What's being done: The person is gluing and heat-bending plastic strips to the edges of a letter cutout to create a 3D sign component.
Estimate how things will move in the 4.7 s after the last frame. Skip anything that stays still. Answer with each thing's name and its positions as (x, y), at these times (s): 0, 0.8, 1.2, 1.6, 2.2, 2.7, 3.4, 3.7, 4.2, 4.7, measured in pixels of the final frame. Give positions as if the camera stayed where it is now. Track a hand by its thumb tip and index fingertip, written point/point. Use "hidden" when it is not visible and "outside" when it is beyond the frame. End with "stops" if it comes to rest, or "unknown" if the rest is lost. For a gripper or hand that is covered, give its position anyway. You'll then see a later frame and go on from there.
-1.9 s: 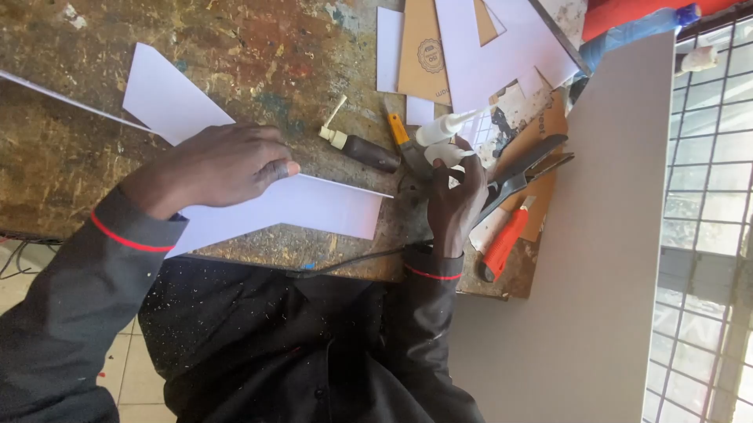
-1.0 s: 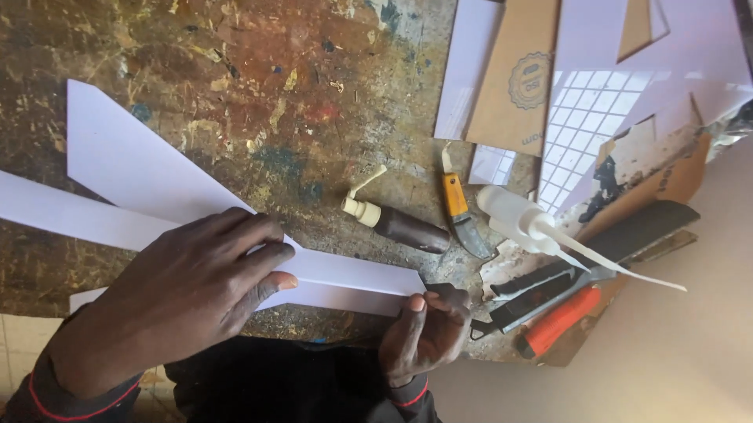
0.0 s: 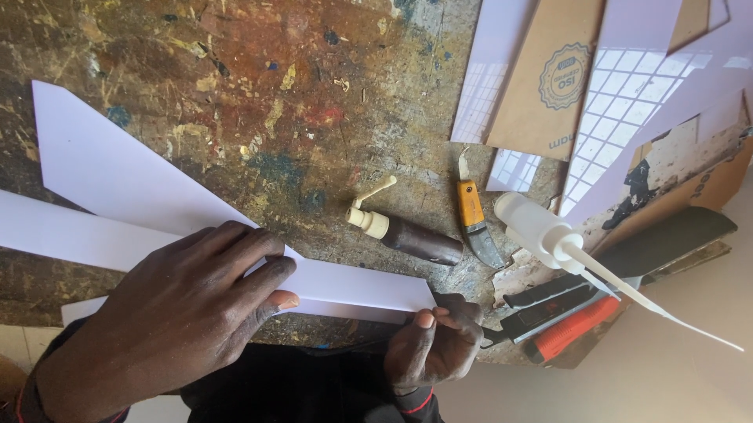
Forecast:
long white plastic strip: (141, 247) (141, 245) (135, 243) (128, 239) (81, 249) (47, 256) (53, 269) (53, 265) (49, 270) (71, 258)
brown spray bottle with cream nozzle: (412, 237) (412, 237) (412, 237) (412, 237) (402, 227) (436, 325) (332, 346) (334, 334) (327, 342) (567, 321)
left hand: (296, 302)/(281, 276) (291, 302)/(285, 267) (289, 290)/(277, 278) (290, 287)/(280, 276) (289, 283)/(281, 265) (281, 285)/(276, 264) (282, 282)/(273, 269) (281, 277)/(273, 268) (281, 285)/(271, 277) (290, 277)/(287, 246)
right hand: (429, 317)/(437, 320) (429, 315)/(438, 318) (430, 313)/(437, 317) (430, 310)/(435, 310) (394, 260)/(405, 222) (441, 408)/(412, 340) (300, 422)/(326, 391) (310, 409)/(325, 378) outside/(315, 380) outside/(616, 352)

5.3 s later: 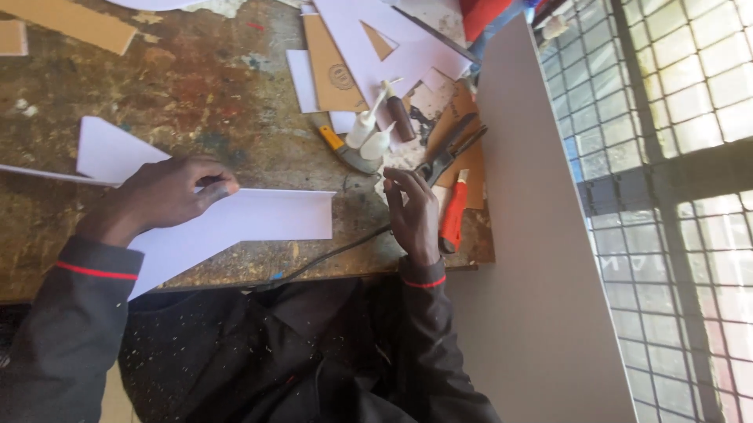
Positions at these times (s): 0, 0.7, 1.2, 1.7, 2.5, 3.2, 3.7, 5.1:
long white plastic strip: (104, 182) (104, 184) (114, 203) (118, 247) (111, 233) (66, 184) (87, 179) (96, 185)
left hand: (233, 186)/(234, 186) (233, 185)/(229, 198) (232, 192)/(232, 191) (237, 205)/(236, 179) (234, 199)/(238, 179) (236, 188)/(241, 166) (236, 185)/(234, 166) (236, 189)/(236, 183)
right hand: (388, 181)/(383, 174) (334, 196)/(324, 180) (344, 208)/(338, 190) (351, 218)/(350, 208) (352, 212)/(346, 206) (242, 209)/(232, 166) (357, 209)/(364, 181) (413, 224)/(415, 209)

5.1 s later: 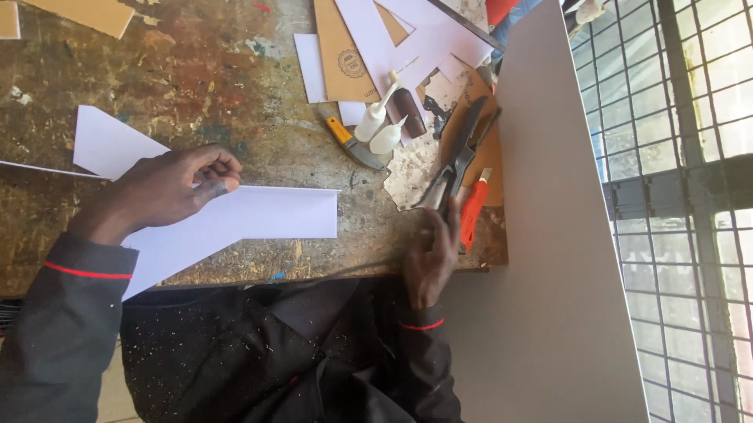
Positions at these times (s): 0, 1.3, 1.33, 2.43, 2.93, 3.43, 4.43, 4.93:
long white plastic strip: (94, 176) (83, 178) (81, 179) outside stops
black flat hair straightener: (459, 159) (490, 152) stops
black narrow-pronged heating tongs: hidden hidden hidden hidden outside outside outside (59, 82)
left hand: (235, 185)/(236, 178) (231, 188)/(238, 175) (232, 187)/(239, 175) outside outside unknown
right hand: (421, 224)/(424, 209) (312, 228)/(297, 216) (304, 224)/(290, 209) (235, 214)/(232, 174) (233, 211)/(231, 173) (230, 206)/(227, 171) (231, 202)/(223, 165) (233, 200)/(226, 166)

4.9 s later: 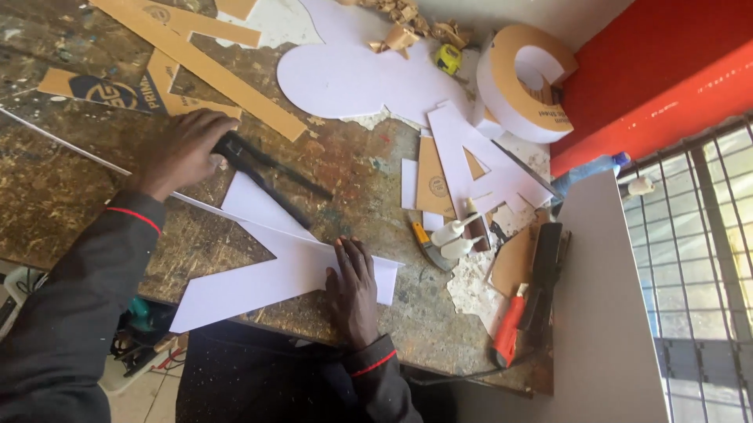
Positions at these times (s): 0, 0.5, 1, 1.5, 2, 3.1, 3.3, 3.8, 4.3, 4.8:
long white plastic strip: (194, 202) (194, 202) (194, 207) (169, 197) (172, 192) (199, 207) (204, 210) (237, 216) (246, 222) (248, 224)
black narrow-pronged heating tongs: (253, 162) (345, 190) (345, 189) (347, 174) (482, 162) (400, 229) (402, 236) (398, 243) (386, 237) (386, 249)
left hand: (217, 158)/(233, 124) (311, 185)/(327, 162) (311, 255)/(312, 244) (310, 246)/(312, 244) (308, 245)/(312, 246) (314, 244)/(322, 239) (317, 245)/(321, 239) (330, 254)/(342, 253) stops
right hand: (333, 267)/(337, 241) (333, 269)/(343, 242) (338, 268)/(338, 251) (319, 188)/(330, 159) (453, 173)/(479, 153) (374, 244)/(387, 210) (370, 249)/(382, 223) (388, 275)/(392, 226) (367, 277)/(392, 221) (369, 288)/(391, 233)

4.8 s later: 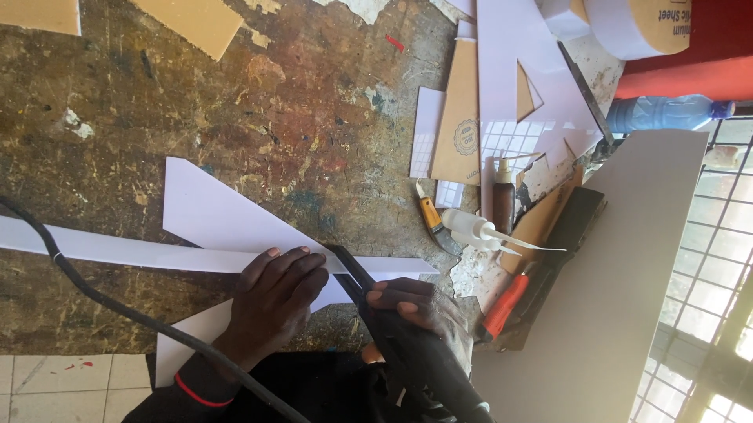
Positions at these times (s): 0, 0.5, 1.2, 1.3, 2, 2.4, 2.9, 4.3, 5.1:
long white plastic strip: (165, 256) (164, 255) (161, 254) (160, 252) (159, 251) (160, 249) (161, 244) (164, 247) (107, 246)
black narrow-pronged heating tongs: (394, 329) (392, 323) (392, 324) (392, 324) (387, 330) (388, 326) (390, 322) (386, 316) (390, 289)
left hand: (309, 276)/(323, 273) (295, 277)/(324, 271) (309, 276)/(328, 265) (326, 282)/(337, 254) (342, 281)/(350, 239) (341, 283)/(353, 239) (312, 286)/(352, 245) (311, 290)/(354, 246) (330, 274)/(355, 244)
right hand: (365, 356)/(403, 305) (363, 354)/(406, 301) (364, 353)/(405, 300) (363, 352)/(402, 300) (343, 327)/(385, 298) (350, 332)/(389, 295) (351, 320)/(391, 294) (344, 316)/(386, 289) (338, 295)/(359, 282)

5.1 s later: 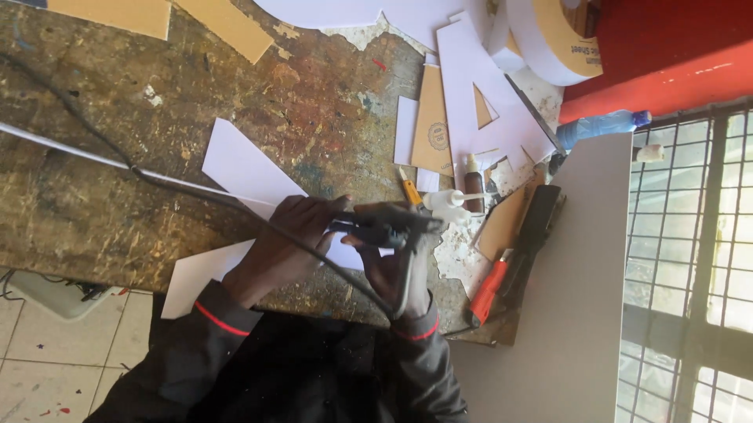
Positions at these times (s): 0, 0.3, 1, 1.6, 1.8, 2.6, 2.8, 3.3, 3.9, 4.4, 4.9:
white Y-shaped letter cutout: (282, 217) (282, 217) (282, 217) (282, 217) (282, 217) (300, 225) (304, 224) (297, 227) (289, 237) (292, 239) (295, 243)
long white plastic strip: (165, 179) (172, 179) (144, 173) (152, 179) (156, 177) (140, 163) (143, 167) (125, 176) (96, 184) (101, 213) (112, 221)
black narrow-pronged heating tongs: (379, 226) (379, 215) (377, 209) (383, 219) (385, 218) (383, 214) (385, 216) (375, 221) (371, 221) stops
left hand: (330, 231)/(351, 200) (320, 223)/(339, 209) (308, 219)/(322, 213) (316, 222)/(325, 221) (318, 220)/(325, 222) (290, 212)/(316, 202) (296, 215)/(315, 204) (291, 219)/(306, 208) (283, 219)/(298, 210) (282, 233)/(293, 223) (296, 236)/(306, 229)
right hand: (337, 231)/(354, 223) (344, 233)/(362, 216) (357, 230)/(371, 218) (354, 237)/(371, 220) (350, 238)/(369, 219) (351, 237)/(371, 217) (356, 231)/(373, 219) (345, 242)/(365, 223) (343, 245)/(355, 220) stops

